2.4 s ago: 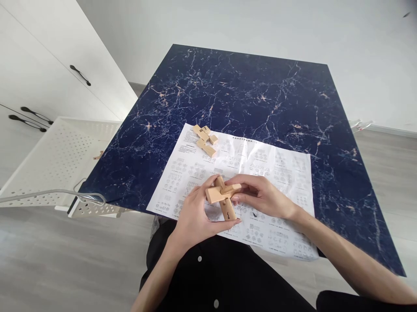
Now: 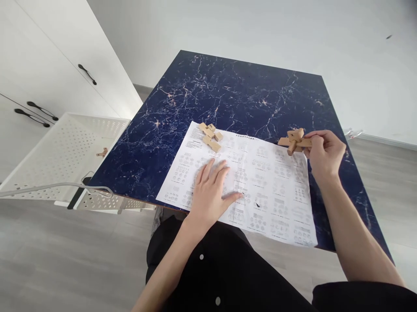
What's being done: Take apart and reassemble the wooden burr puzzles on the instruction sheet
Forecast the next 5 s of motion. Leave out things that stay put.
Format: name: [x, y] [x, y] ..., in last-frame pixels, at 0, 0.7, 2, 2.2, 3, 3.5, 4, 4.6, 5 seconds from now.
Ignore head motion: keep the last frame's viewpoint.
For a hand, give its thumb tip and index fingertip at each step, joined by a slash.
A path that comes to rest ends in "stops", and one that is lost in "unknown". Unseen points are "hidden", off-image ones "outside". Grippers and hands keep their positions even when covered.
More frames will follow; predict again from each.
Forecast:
wooden burr puzzle of flat slats: [295, 141] [298, 149] stops
notched light wooden puzzle piece: [215, 133] [215, 133] [215, 133] [215, 133] [217, 136] [216, 136] [216, 134] [226, 142] [235, 159]
notched wooden puzzle piece marked 2: [212, 144] [212, 144] [212, 144] [212, 144] [213, 145] [206, 142] [207, 136] [215, 143] [220, 158]
left hand: [241, 194]/[233, 170] [241, 193]/[233, 173] [224, 165]/[219, 140] [227, 156]/[214, 120] [222, 150]/[220, 124] [216, 153]/[221, 125] [217, 147]/[218, 123] [226, 156]/[231, 136] [234, 174]/[241, 151]
right hand: [313, 142]/[305, 140] [329, 143]/[319, 143] [256, 167]/[249, 168] [256, 165]/[249, 167] [263, 155]/[259, 158] [263, 157]/[258, 158] [262, 158]/[257, 159] [261, 157]/[257, 159] [257, 154]/[252, 157]

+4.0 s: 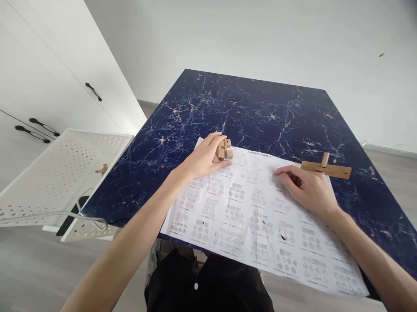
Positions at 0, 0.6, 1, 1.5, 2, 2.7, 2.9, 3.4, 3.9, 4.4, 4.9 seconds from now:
notched light wooden puzzle piece: hidden hidden hidden [231, 171] [237, 160] [247, 163] [251, 164] [247, 167] [249, 173] [244, 179] [245, 180]
notched light wooden puzzle piece: [228, 150] [240, 159] [253, 179] [251, 181] [253, 175] [258, 165] [259, 164] [256, 168] [261, 173] [258, 177] [258, 176]
notched wooden puzzle piece marked 2: [221, 153] [232, 163] [242, 182] [244, 178] stops
left hand: [230, 164]/[230, 138] [242, 175]/[247, 152] [254, 197]/[260, 170] [239, 190]/[236, 161] [247, 178]/[244, 154] [256, 167]/[251, 180] [254, 156]/[255, 175] [253, 155]/[253, 170] [256, 162]/[257, 175] [260, 167]/[264, 175] [264, 173]/[265, 179]
right hand: [282, 176]/[276, 177] [282, 175]/[276, 177] [279, 173]/[272, 176] [258, 182]/[248, 172] [257, 179]/[258, 177] [267, 169]/[264, 172] [267, 170]/[264, 173] [265, 172]/[261, 172] [262, 175]/[254, 170] [257, 179]/[261, 177] [260, 177]/[264, 177]

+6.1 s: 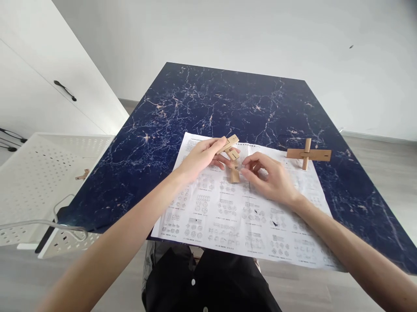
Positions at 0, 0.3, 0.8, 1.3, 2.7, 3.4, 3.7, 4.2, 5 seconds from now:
notched light wooden puzzle piece: [229, 143] [226, 143] [233, 146] [232, 148] [233, 149] [239, 156] [238, 157] stops
notched light wooden puzzle piece: [233, 153] [231, 153] [232, 159] [231, 160] [231, 163] [237, 169] [236, 170] [240, 170] [243, 170]
notched wooden puzzle piece marked 2: [235, 174] [234, 175] [237, 166] [242, 159] [247, 158] [246, 162] [245, 163] [248, 163] [250, 161]
left hand: [232, 139]/[240, 147] [228, 138]/[235, 146] [235, 143]/[236, 148] [235, 144]/[235, 149] [236, 147]/[236, 152] [243, 155]/[238, 156] [244, 157]/[242, 156] [244, 162]/[244, 152] [253, 183]/[248, 154]
right hand: [243, 169]/[244, 168] [235, 183]/[237, 170] [238, 176]/[239, 165] [243, 170]/[242, 160] [247, 165]/[245, 153] [251, 166]/[244, 162] [251, 167]/[244, 163] [250, 167]/[247, 162] [252, 165]/[254, 160]

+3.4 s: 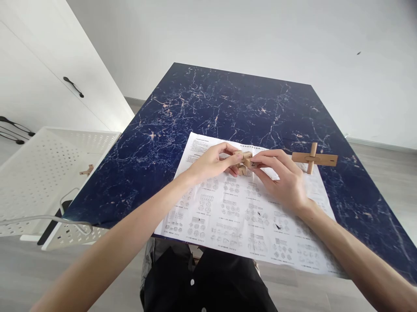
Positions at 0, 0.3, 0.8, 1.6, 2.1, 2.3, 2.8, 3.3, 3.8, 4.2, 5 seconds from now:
notched light wooden puzzle piece: [244, 156] [244, 157] [242, 158] [241, 159] [242, 162] [242, 157] [244, 164] [242, 167] [254, 149] [283, 143] [287, 148]
notched light wooden puzzle piece: [242, 169] [242, 170] [245, 171] [248, 170] [251, 174] [251, 171] [251, 178] [250, 177] [258, 154] [281, 140] [288, 144]
notched wooden puzzle piece marked 2: [251, 163] [250, 164] [253, 164] [255, 162] [256, 164] [257, 160] [258, 167] [254, 170] [264, 152] [277, 147] [285, 149]
left hand: [249, 156]/[243, 157] [250, 157]/[247, 157] [250, 162]/[249, 153] [258, 184]/[253, 155] [259, 187]/[259, 163] [258, 184]/[258, 155] [258, 194]/[264, 163] [252, 184]/[263, 159] [252, 170]/[251, 134] [245, 161]/[242, 139] [243, 160]/[244, 157]
right hand: [256, 167]/[250, 163] [256, 168]/[249, 164] [255, 168]/[252, 162] [257, 166]/[259, 161] [256, 170]/[257, 162] [265, 163]/[265, 155] [260, 170]/[261, 174] [261, 162]/[272, 189] [265, 151]/[259, 168] [278, 147]/[274, 145] [265, 156]/[267, 161]

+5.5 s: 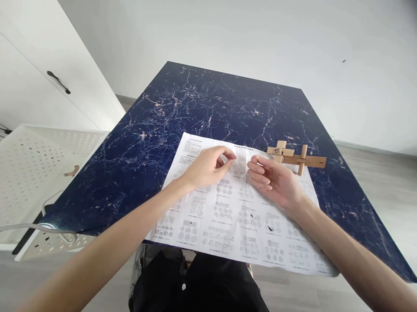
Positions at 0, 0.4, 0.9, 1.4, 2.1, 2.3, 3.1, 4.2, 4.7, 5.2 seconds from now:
wooden burr puzzle of flat slats: [304, 160] [304, 160] [304, 160] [304, 160] [304, 160] [304, 160] [313, 156] [257, 181] [243, 155] [240, 153]
left hand: [236, 163]/[237, 162] [235, 163]/[236, 162] [235, 163]/[237, 162] [235, 163]/[236, 163] [234, 164]/[236, 164] [234, 164]/[236, 164] [234, 164]/[236, 165] [261, 207]/[264, 181] [250, 177]/[250, 154] [250, 175]/[245, 156]
right hand: [256, 159]/[262, 166] [255, 160]/[261, 167] [255, 160]/[261, 167] [281, 144]/[279, 165] [316, 151]/[309, 170] [311, 151]/[306, 170] [296, 152]/[305, 169] [241, 209]/[267, 221] [244, 175]/[251, 197] [243, 172]/[249, 193]

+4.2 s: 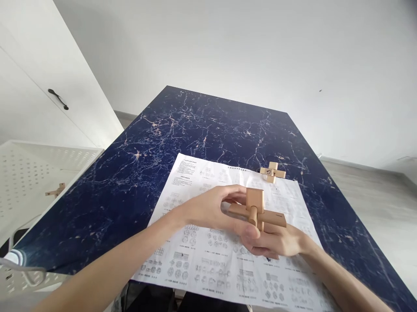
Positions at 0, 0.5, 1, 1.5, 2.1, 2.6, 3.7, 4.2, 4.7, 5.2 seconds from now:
wooden burr puzzle of flat slats: [255, 212] [239, 184] [236, 181] [236, 184] [234, 185] [232, 187] [231, 189] [232, 193] [231, 192] [231, 188]
left hand: [260, 240]/[261, 207] [248, 205]/[246, 178] [247, 202]/[241, 180] [247, 205]/[242, 178] [244, 211]/[239, 173] [247, 219]/[241, 176] [243, 222]/[241, 180] [241, 223]/[234, 175] [237, 223]/[235, 180] [241, 208]/[235, 176]
right hand: [240, 239]/[267, 253] [241, 200]/[249, 223] [240, 197]/[247, 218] [232, 201]/[246, 219] [250, 186]/[248, 207] [244, 190]/[248, 210] [241, 196]/[235, 200] [241, 198]/[244, 217] [246, 197]/[249, 219] [240, 201]/[241, 217]

